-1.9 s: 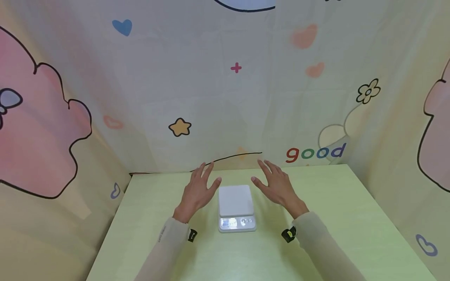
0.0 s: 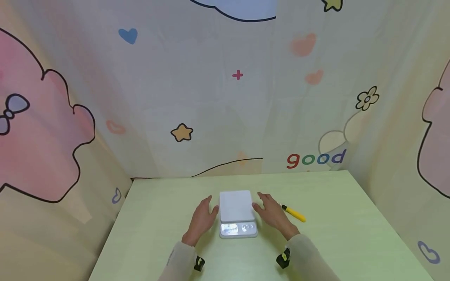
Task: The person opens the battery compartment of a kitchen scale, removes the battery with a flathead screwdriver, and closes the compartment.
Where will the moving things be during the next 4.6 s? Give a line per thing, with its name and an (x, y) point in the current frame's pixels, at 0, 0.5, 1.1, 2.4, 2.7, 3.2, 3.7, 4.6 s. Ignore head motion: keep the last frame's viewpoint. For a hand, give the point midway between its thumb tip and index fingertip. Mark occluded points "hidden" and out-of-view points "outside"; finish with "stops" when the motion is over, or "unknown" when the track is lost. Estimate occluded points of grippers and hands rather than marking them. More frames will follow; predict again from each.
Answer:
white digital kitchen scale: (237, 214) (237, 214) (237, 214) (238, 212) (238, 213) (237, 212) (237, 209) (236, 202)
left hand: (218, 197) (221, 203) (224, 204) (224, 204) (224, 204) (222, 201) (222, 199) (222, 195)

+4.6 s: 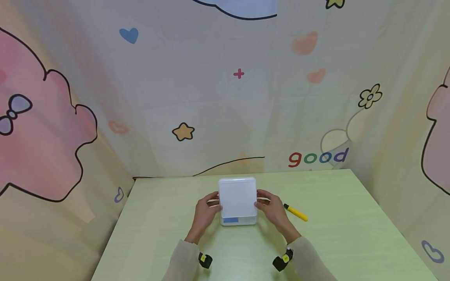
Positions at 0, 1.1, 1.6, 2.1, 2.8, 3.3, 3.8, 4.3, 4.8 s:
white digital kitchen scale: (238, 201) (238, 197) (239, 198) (240, 200) (238, 204) (239, 206) (238, 207) (239, 209) (239, 211)
left hand: (223, 194) (223, 195) (225, 195) (225, 197) (224, 199) (223, 199) (224, 201) (224, 205) (225, 211)
right hand: (256, 193) (255, 193) (255, 194) (257, 195) (256, 198) (259, 197) (257, 200) (257, 204) (257, 209)

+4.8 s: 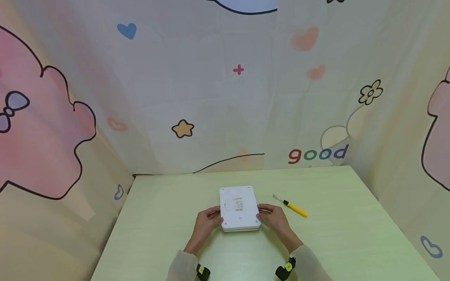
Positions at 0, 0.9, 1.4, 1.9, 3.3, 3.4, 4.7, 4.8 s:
left hand: (225, 208) (224, 207) (220, 196) (220, 189) (224, 188) (224, 188) (219, 195) (219, 195)
right hand: (257, 206) (258, 206) (259, 208) (257, 214) (255, 220) (255, 220) (264, 213) (264, 211)

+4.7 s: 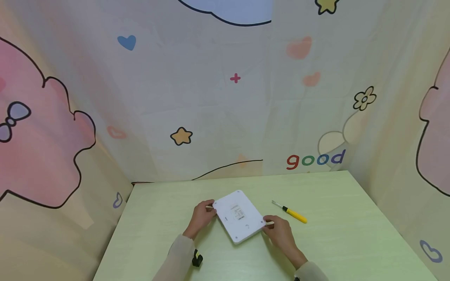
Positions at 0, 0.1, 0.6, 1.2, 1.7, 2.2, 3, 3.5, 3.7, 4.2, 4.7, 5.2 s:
small white battery cover: (229, 218) (229, 218) (230, 221) (232, 224) (234, 225) (236, 225) (241, 227) stops
left hand: (218, 201) (218, 201) (217, 206) (216, 213) (216, 216) (216, 221) (221, 227) (219, 222) (218, 217) (219, 212) stops
right hand: (263, 218) (263, 217) (263, 212) (263, 209) (262, 204) (261, 201) (259, 198) (259, 196) (261, 196) (260, 199) (251, 208) (244, 217)

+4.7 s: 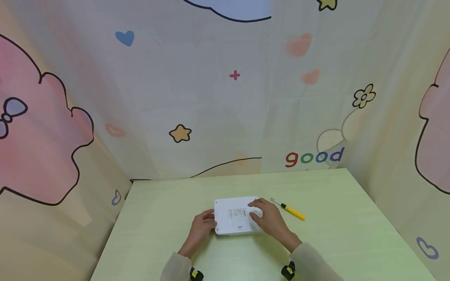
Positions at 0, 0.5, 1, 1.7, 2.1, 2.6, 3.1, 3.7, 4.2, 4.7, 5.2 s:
right hand: (250, 205) (243, 215) (240, 220) stops

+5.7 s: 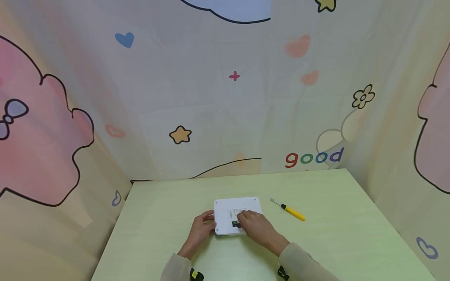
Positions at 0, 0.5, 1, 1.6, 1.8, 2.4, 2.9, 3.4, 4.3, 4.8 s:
small white battery cover: (237, 219) (237, 218) (240, 217) (250, 212) (253, 209) (267, 198) (277, 193) (285, 190) (293, 196) (292, 198)
right hand: (241, 215) (241, 213) (243, 210) (253, 204) (256, 202) (269, 193) (279, 188) (286, 187) (292, 191) (291, 195)

